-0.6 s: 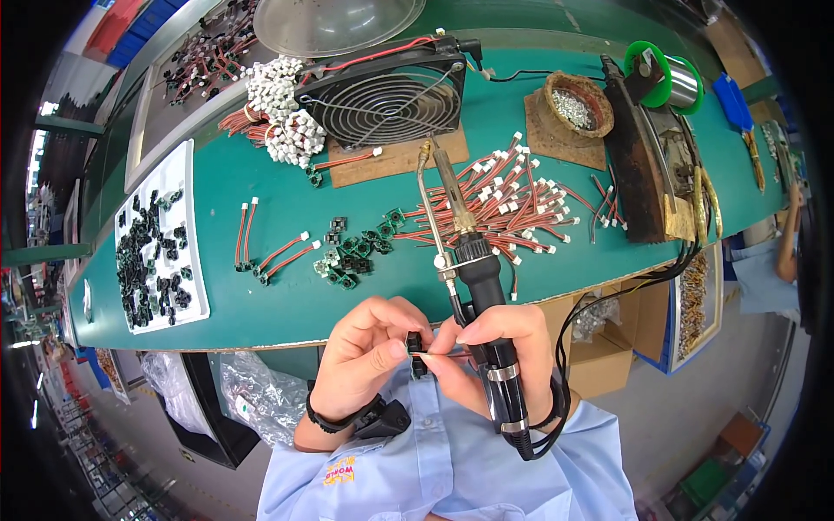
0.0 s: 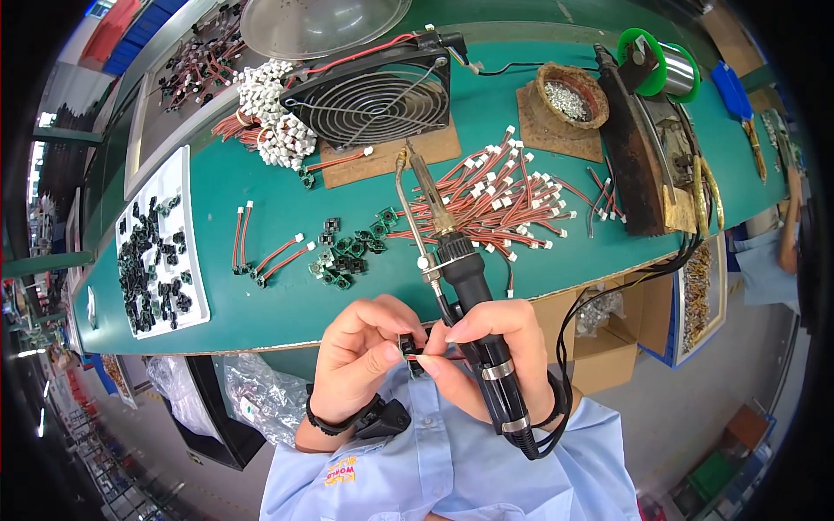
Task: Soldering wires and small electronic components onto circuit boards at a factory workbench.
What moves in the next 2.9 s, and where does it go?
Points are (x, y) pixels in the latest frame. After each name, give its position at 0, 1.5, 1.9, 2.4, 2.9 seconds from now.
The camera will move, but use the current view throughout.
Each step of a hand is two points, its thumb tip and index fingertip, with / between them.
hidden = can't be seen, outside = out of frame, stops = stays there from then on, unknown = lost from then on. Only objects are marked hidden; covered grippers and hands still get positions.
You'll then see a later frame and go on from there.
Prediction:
black soldering iron with solder feed tube: (469, 289) (462, 286) (507, 274) (494, 369) (492, 367)
small green circuit board with black component: (409, 348) (409, 354) (406, 336) (388, 291) (383, 292)
red and black wire with white connector: (447, 358) (446, 354) (451, 318) (423, 257) (414, 257)
left hand: (393, 351)/(404, 331) (393, 360)/(398, 338) (402, 336)/(390, 320) (386, 293)/(371, 286) (386, 296)/(371, 290)
right hand: (426, 362)/(459, 328) (428, 360)/(456, 321) (451, 333)/(480, 294) (480, 405)/(491, 382) (479, 401)/(487, 379)

